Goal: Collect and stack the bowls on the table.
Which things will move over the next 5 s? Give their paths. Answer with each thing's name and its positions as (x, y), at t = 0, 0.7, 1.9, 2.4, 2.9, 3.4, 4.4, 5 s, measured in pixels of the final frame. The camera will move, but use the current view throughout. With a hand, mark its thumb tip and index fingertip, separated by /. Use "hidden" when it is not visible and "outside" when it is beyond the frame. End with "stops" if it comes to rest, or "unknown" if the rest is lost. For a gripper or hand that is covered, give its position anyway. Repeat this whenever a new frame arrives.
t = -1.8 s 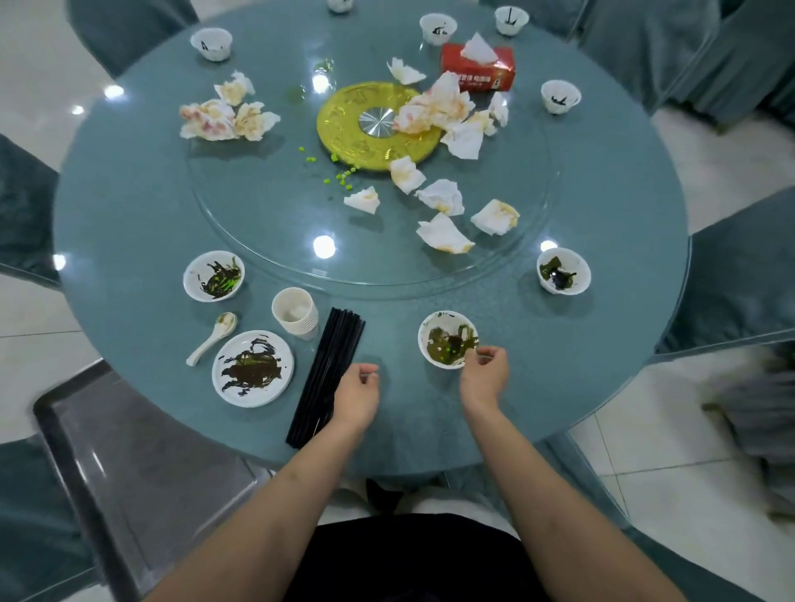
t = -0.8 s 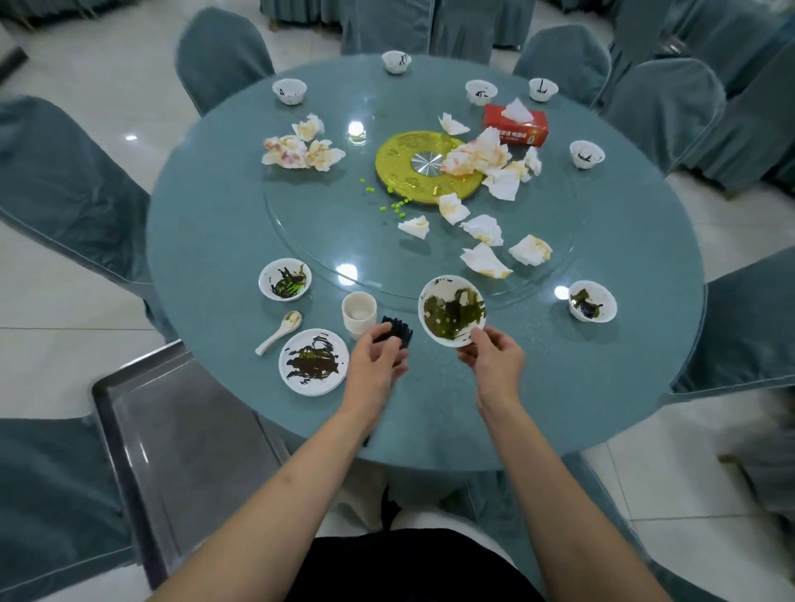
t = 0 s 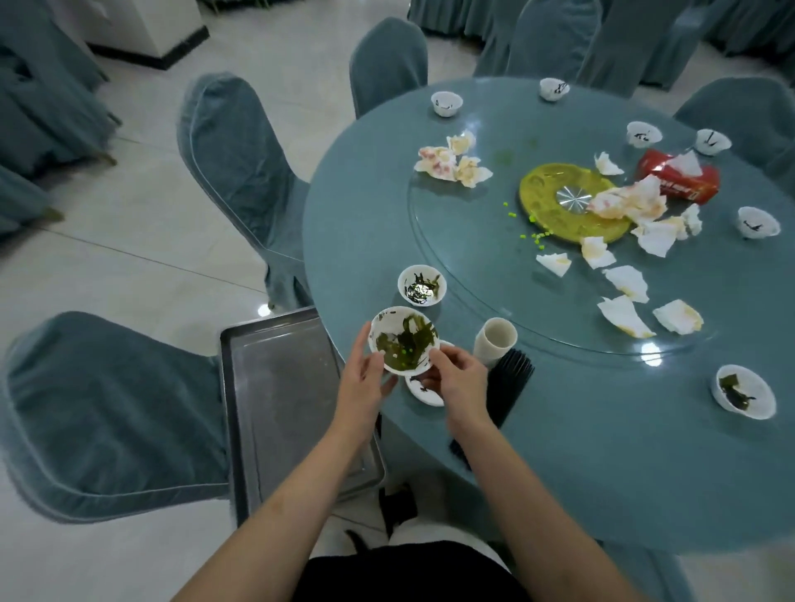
white bowl with green-brown sauce: (404, 340) (361, 310) (261, 346) hidden hidden hidden hidden hidden
white bowl with dark and green streaks: (421, 285) (421, 285) (285, 311) (57, 416) outside outside outside outside
left hand: (384, 350)/(374, 322) (344, 319)/(333, 300) (255, 350)/(232, 327) outside outside outside outside outside
right hand: (432, 351)/(429, 349) (437, 303)/(441, 305) (312, 303)/(307, 309) (101, 386)/(104, 376) outside outside outside (25, 36)/(27, 39)

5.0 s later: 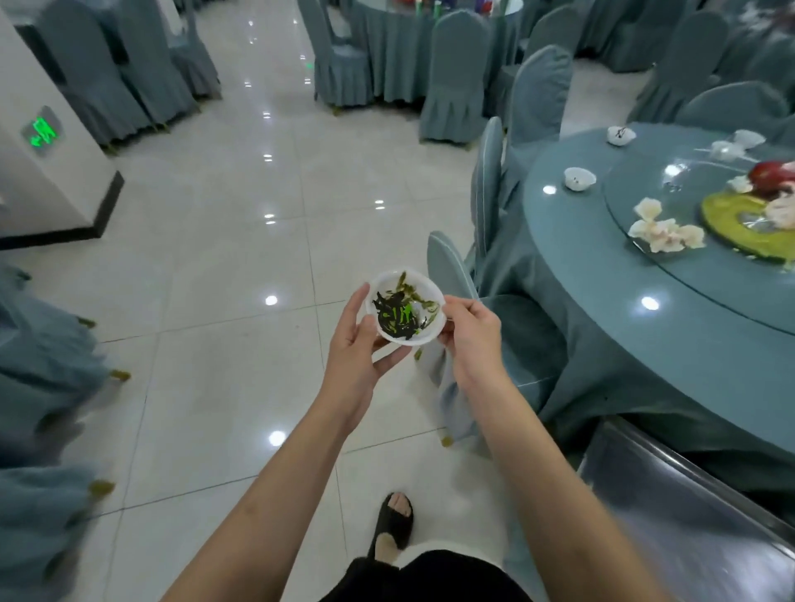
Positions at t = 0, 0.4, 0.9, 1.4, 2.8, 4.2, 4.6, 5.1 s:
white bowl with dark and green streaks: (406, 308) (400, 217) (391, 137) (419, 104) (545, 95) (545, 57) hidden hidden
white bowl with black sauce streaks: (579, 179) (579, 179) (579, 179) (579, 179) (579, 179) (556, 83) (539, 62) (546, 62)
left hand: (372, 317)/(371, 287) (372, 216)/(374, 196) (368, 132)/(374, 117) (402, 98)/(409, 91) (537, 91)/(546, 88) (542, 57)/(552, 52) (532, 44)/(540, 38) (539, 44)/(546, 42)
right hand: (443, 307)/(439, 308) (429, 219)/(427, 223) (415, 142)/(415, 151) (437, 113)/(435, 114) (556, 159)/(554, 157) (560, 77)/(559, 73) (545, 66)/(548, 63) (552, 64)/(556, 61)

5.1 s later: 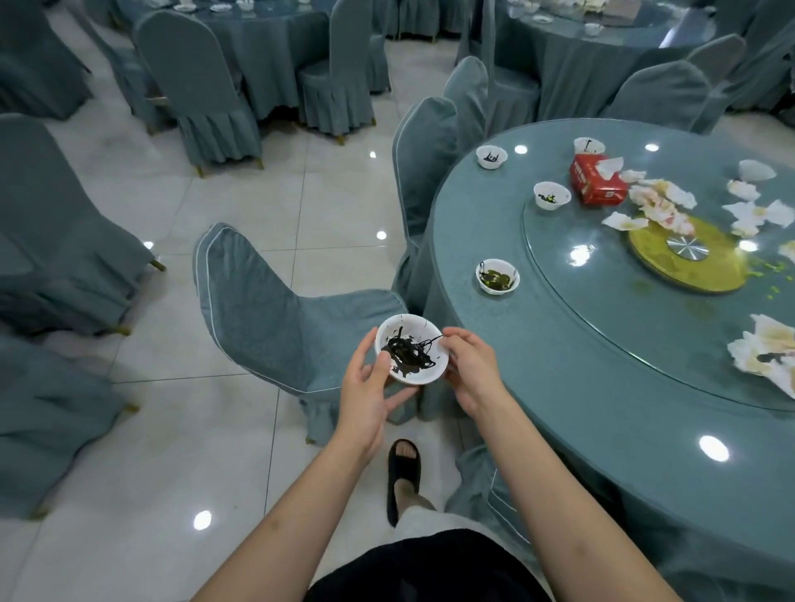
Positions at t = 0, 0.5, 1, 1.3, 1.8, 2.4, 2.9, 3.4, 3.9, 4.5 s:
white bowl with black sauce streaks: (411, 349) (426, 264) (432, 239) (422, 233) (378, 244) hidden hidden hidden hidden hidden
white bowl with olive sauce and peas: (497, 277) (497, 277) (497, 277) (482, 264) (416, 229) (241, 284) (140, 283) (33, 204) (104, 146) (195, 93)
left hand: (389, 355)/(384, 332) (411, 265)/(406, 253) (417, 240)/(411, 229) (408, 236)/(405, 222) (361, 247)/(354, 232) (191, 288)/(194, 275) (85, 286)/(83, 270) outside (61, 135)/(62, 120) (160, 72)/(170, 62)
right hand: (439, 344)/(440, 335) (470, 275)/(469, 275) (497, 291)/(500, 292) (488, 276)/(488, 279) (425, 231)/(422, 233) (259, 271)/(264, 274) (155, 267)/(155, 259) (51, 189)/(46, 184) (122, 135)/(117, 132) (206, 89)/(208, 86)

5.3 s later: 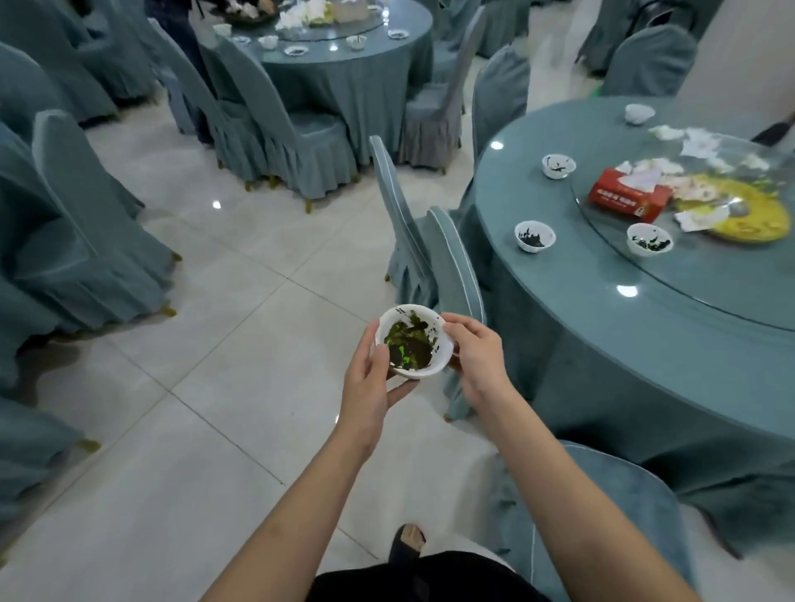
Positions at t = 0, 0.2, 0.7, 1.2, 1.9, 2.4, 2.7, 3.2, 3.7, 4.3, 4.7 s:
white bowl with olive sauce and peas: (415, 340) (451, 310) (523, 228) (562, 211) (591, 198) (590, 201) (584, 196) (557, 174) hidden hidden hidden
white bowl with black sauce and peas: (648, 240) (648, 240) (648, 240) (648, 240) (648, 240) (648, 238) (634, 216) (574, 190) (546, 192) (524, 187) (513, 188)
left hand: (384, 344)/(386, 320) (424, 307)/(429, 283) (500, 217)/(508, 201) (544, 197)/(554, 185) (575, 194)/(576, 184) (575, 198)/(577, 188) (568, 193)/(568, 183) (558, 174)/(560, 163) (536, 178)/(533, 174) (512, 186)/(515, 175) (502, 187)/(503, 175)
right hand: (445, 329)/(437, 322) (481, 304)/(475, 297) (553, 232)/(550, 227) (589, 222)/(588, 218) (647, 241)/(648, 242) (650, 252)/(653, 255) (643, 228)/(640, 231) (591, 185)/(589, 190) (561, 192)/(564, 193) (559, 233)/(562, 235) (545, 244)/(548, 244)

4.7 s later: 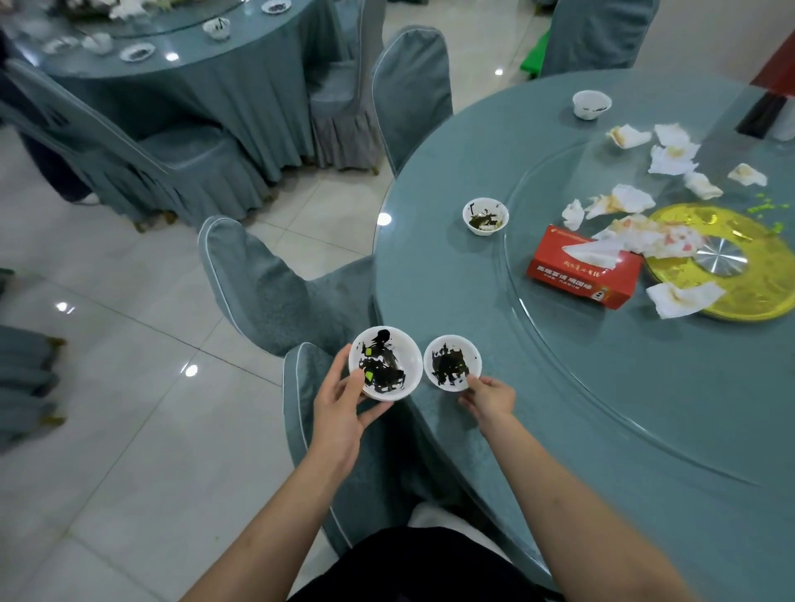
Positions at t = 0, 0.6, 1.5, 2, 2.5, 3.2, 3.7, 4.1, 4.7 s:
white bowl with black sauce and peas: (385, 362) (344, 362) hidden hidden hidden hidden hidden hidden hidden
white bowl with black sauce patch: (452, 362) (430, 325) (112, 381) (73, 313) (86, 214) (119, 111) (163, 73) (226, 29) (315, 3)
left hand: (365, 370)/(364, 345) (321, 373)/(319, 345) (37, 401)/(63, 373) (26, 325)/(34, 303) (48, 217)/(60, 204) (98, 109)/(113, 99) (149, 69)/(160, 59) (214, 23)/(219, 9) (314, 2)/outside
right hand: (467, 380)/(471, 382) (452, 341)/(449, 344) (166, 357)/(173, 365) (118, 299)/(125, 291) (122, 209)/(123, 206) (157, 119)/(158, 120) (198, 89)/(199, 89) (259, 48)/(261, 51) (338, 31)/(342, 30)

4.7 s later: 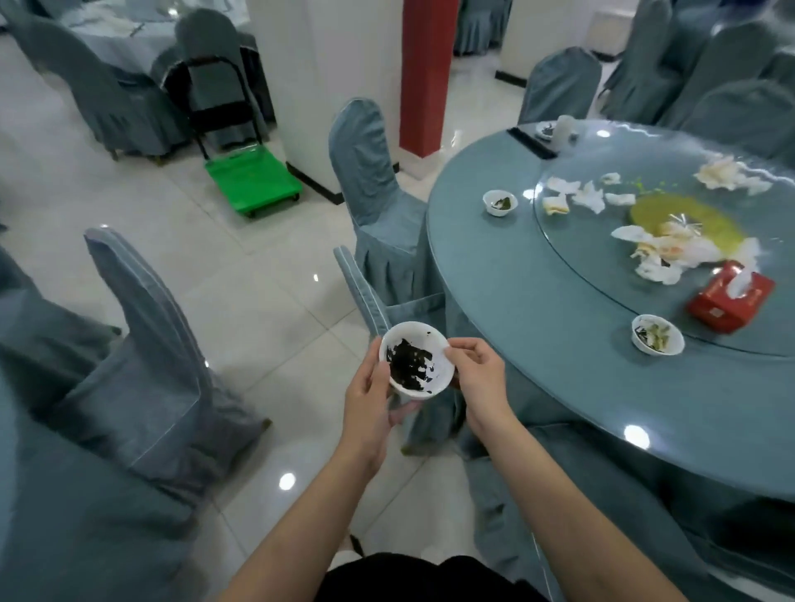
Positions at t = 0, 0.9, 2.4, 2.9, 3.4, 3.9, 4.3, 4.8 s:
white bowl with black sauce patch: (416, 360) (573, 305) (565, 276) (507, 256) hidden hidden hidden hidden
white bowl with brown and yellow-green smears: (657, 335) (657, 335) (621, 294) (537, 259) (408, 244) (358, 216) (367, 189) (384, 165)
left hand: (387, 360)/(388, 338) (555, 298)/(565, 279) (548, 276)/(550, 259) (496, 254)/(498, 236) (377, 232)/(383, 218) (334, 205)/(336, 192) (346, 172)/(352, 167) (365, 148)/(372, 142)
right hand: (447, 353)/(447, 347) (601, 315)/(600, 311) (634, 309)/(633, 311) (555, 260)/(555, 264) (429, 240)/(433, 243) (378, 213)/(381, 210) (385, 189)/(387, 190) (402, 167)/(403, 169)

